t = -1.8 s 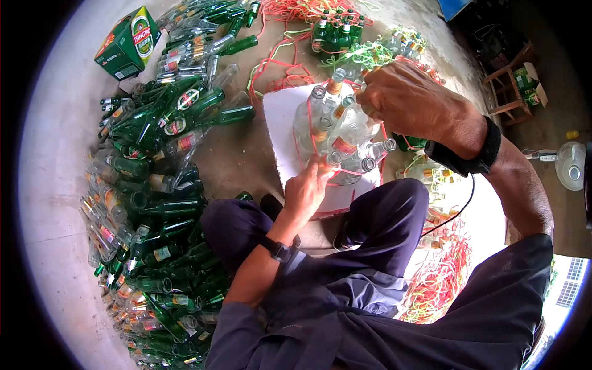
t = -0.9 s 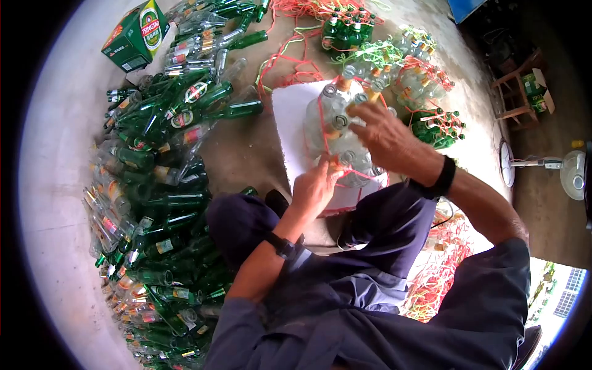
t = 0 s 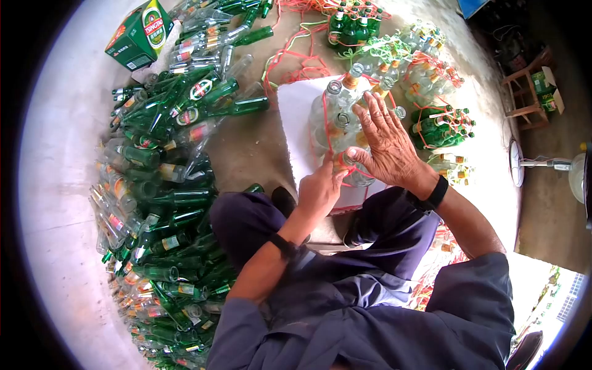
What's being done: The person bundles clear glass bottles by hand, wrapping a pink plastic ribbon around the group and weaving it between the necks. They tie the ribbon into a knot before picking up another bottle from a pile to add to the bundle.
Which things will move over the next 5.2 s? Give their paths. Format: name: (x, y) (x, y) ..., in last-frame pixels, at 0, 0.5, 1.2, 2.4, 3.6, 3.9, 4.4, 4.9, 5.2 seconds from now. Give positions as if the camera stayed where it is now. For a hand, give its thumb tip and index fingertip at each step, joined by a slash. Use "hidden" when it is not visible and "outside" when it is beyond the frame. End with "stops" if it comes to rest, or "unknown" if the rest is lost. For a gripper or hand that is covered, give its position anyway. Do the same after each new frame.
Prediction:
bundle of clear glass bottles: (352, 129) (356, 137) (373, 143) stops
pink plastic ribbon: (348, 169) (341, 179) (351, 188) (372, 179) (369, 186) (370, 187) (387, 180) (382, 167) (383, 165)
left hand: (343, 171)/(330, 145) (339, 188)/(332, 171) (373, 238)/(373, 225) (362, 150)/(373, 126) (357, 151)/(366, 129) (359, 152)/(366, 132) (358, 150)/(364, 132) (361, 147)/(364, 130) (363, 148)/(369, 130)
right hand: (350, 150)/(360, 102) (354, 140)/(364, 105) (363, 199)/(364, 195) (362, 188)/(359, 205) (373, 193)/(378, 203) (376, 197)/(382, 206) (397, 184)/(407, 193) (394, 163)/(399, 172) (396, 165)/(397, 176)

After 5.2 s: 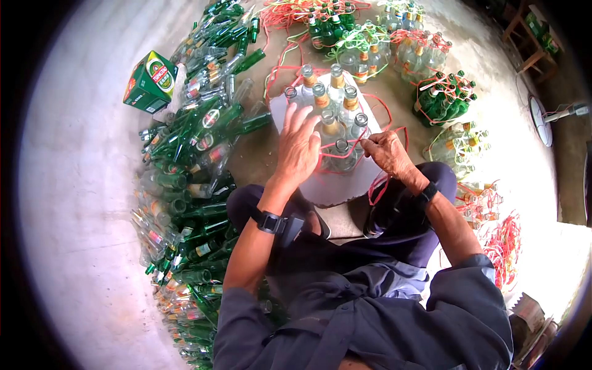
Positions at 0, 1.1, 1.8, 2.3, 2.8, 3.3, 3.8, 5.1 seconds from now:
bundle of clear glass bottles: (327, 122) (332, 116) (332, 111) (333, 109) (330, 113) (329, 112) (330, 114) (330, 121)
pink plastic ribbon: (352, 144) (353, 142) (352, 142) (352, 141) (342, 133) (341, 131) (343, 136) (353, 152)
left hand: (316, 133)/(318, 116) (332, 150)/(342, 129) (351, 146)/(352, 117) (356, 148)/(352, 124) (318, 117)/(325, 107) (316, 102)/(323, 98) (314, 103)/(322, 102) (347, 152)/(341, 119)
right hand: (363, 142)/(371, 152) (361, 141)/(368, 154) (356, 153)/(348, 147) (346, 142)/(356, 157) (350, 137)/(352, 152) (349, 135)/(350, 150) (357, 142)/(362, 159) (362, 157)/(366, 174)

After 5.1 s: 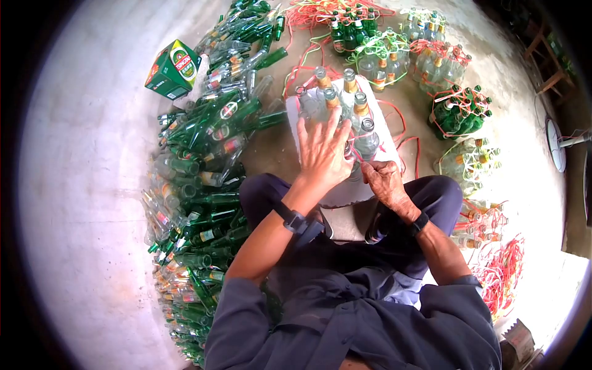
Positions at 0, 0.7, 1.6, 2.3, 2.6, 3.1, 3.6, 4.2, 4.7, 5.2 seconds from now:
bundle of clear glass bottles: (337, 124) (338, 123) (335, 124) (336, 120) (337, 112) (342, 112) (343, 112) (341, 116) stops
pink plastic ribbon: (357, 156) (362, 151) (363, 133) (364, 115) (365, 123) (366, 113) (363, 115) (356, 118) stops
left hand: (351, 156)/(347, 122) (355, 161)/(338, 120) (354, 158)/(339, 120) (354, 158)/(339, 120) (354, 133)/(347, 114) (353, 120)/(360, 112) (357, 119)/(361, 108) (338, 118)/(337, 115) (326, 114)/(325, 111) (325, 117)/(330, 114)
right hand: (365, 162)/(368, 178) (371, 156)/(375, 172) (381, 138)/(389, 141) (372, 109)/(382, 113) (374, 116)/(372, 117) (367, 114)/(383, 126) (362, 114)/(379, 127) (370, 115)/(371, 120) (367, 116)/(366, 120) (373, 112)/(377, 121)

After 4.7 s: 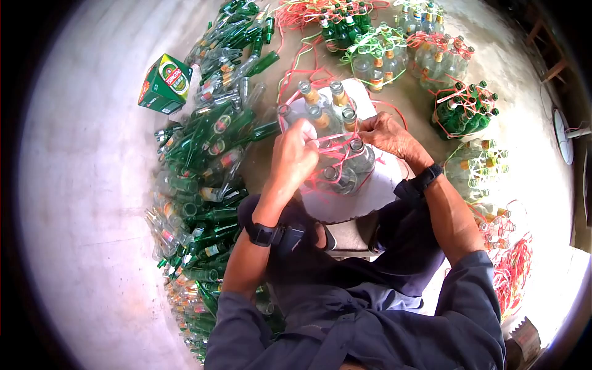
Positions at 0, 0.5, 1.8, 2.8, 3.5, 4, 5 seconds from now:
bundle of clear glass bottles: (328, 139) (329, 140) (323, 142) (324, 144) (323, 141) (321, 139) (307, 135)
pink plastic ribbon: (339, 139) (344, 140) (362, 142) (367, 144) (370, 143) (365, 140) (355, 131)
left hand: (312, 139)/(310, 136) (313, 140)/(317, 135) (332, 168)/(336, 144) (331, 168)/(335, 152) (334, 169)/(336, 152) (334, 167)/(334, 148) (329, 162)/(329, 140)
right hand: (358, 136)/(359, 138) (365, 133)/(370, 141) (380, 132)/(387, 137) (383, 138)/(389, 143) (381, 142)/(388, 142) (382, 135)/(399, 139) (377, 117)/(388, 119)

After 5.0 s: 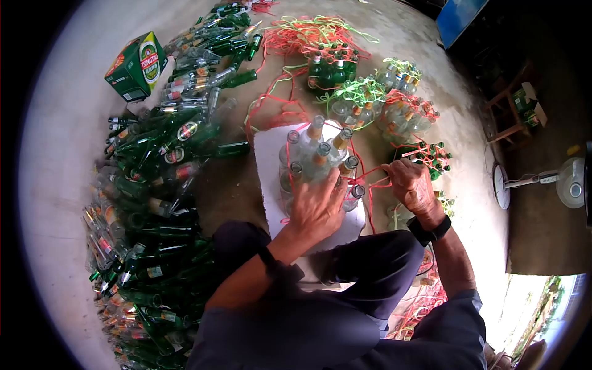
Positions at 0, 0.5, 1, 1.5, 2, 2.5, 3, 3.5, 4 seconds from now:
bundle of clear glass bottles: (321, 170) (318, 167) (321, 167) (331, 167) (330, 173) (336, 174) (329, 175) (327, 176) (333, 175)
pink plastic ribbon: (365, 176) (346, 169) (353, 170) (348, 172) (347, 153) (348, 151) (336, 153) (338, 153) (348, 158)
left hand: (336, 199)/(345, 179) (337, 198)/(342, 179) (339, 202)/(343, 179) (344, 200)/(349, 177) (344, 159)/(339, 159) (347, 160)/(348, 153) (318, 144)/(320, 141) (313, 143)/(318, 138) (344, 205)/(341, 173)
right hand: (387, 168)/(397, 171) (342, 150)/(348, 144) (352, 146)/(360, 155) (346, 152)/(343, 152) (341, 151)/(342, 151) (340, 146)/(341, 155) (345, 148)/(339, 150) (354, 152)/(358, 166) (361, 156)/(362, 169)

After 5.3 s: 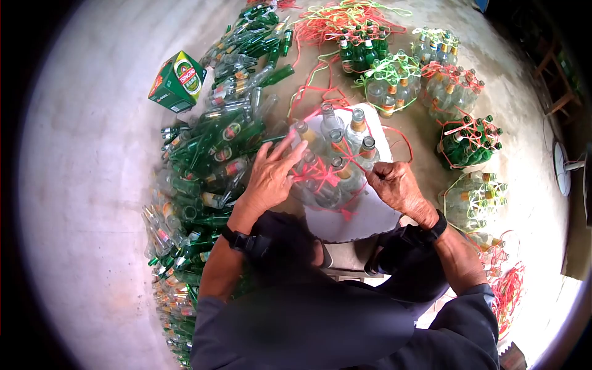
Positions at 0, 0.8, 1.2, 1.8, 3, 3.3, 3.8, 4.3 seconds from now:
pink plastic ribbon: (353, 162) (356, 175) (359, 173) (360, 174) (366, 135) (365, 133) (364, 136) (357, 138)
left hand: (287, 175)/(305, 142) (347, 169)/(348, 139) (346, 169)/(348, 141) (345, 168)/(346, 141) (350, 147)/(350, 131) (356, 140)/(357, 135) (356, 138)/(358, 130) (342, 142)/(341, 133)
right hand: (367, 173)/(383, 180) (365, 183)/(373, 190) (368, 182)/(374, 188) (370, 185)/(380, 192) (372, 131)/(376, 138) (369, 131)/(372, 136) (364, 132)/(373, 139) (361, 132)/(367, 141)

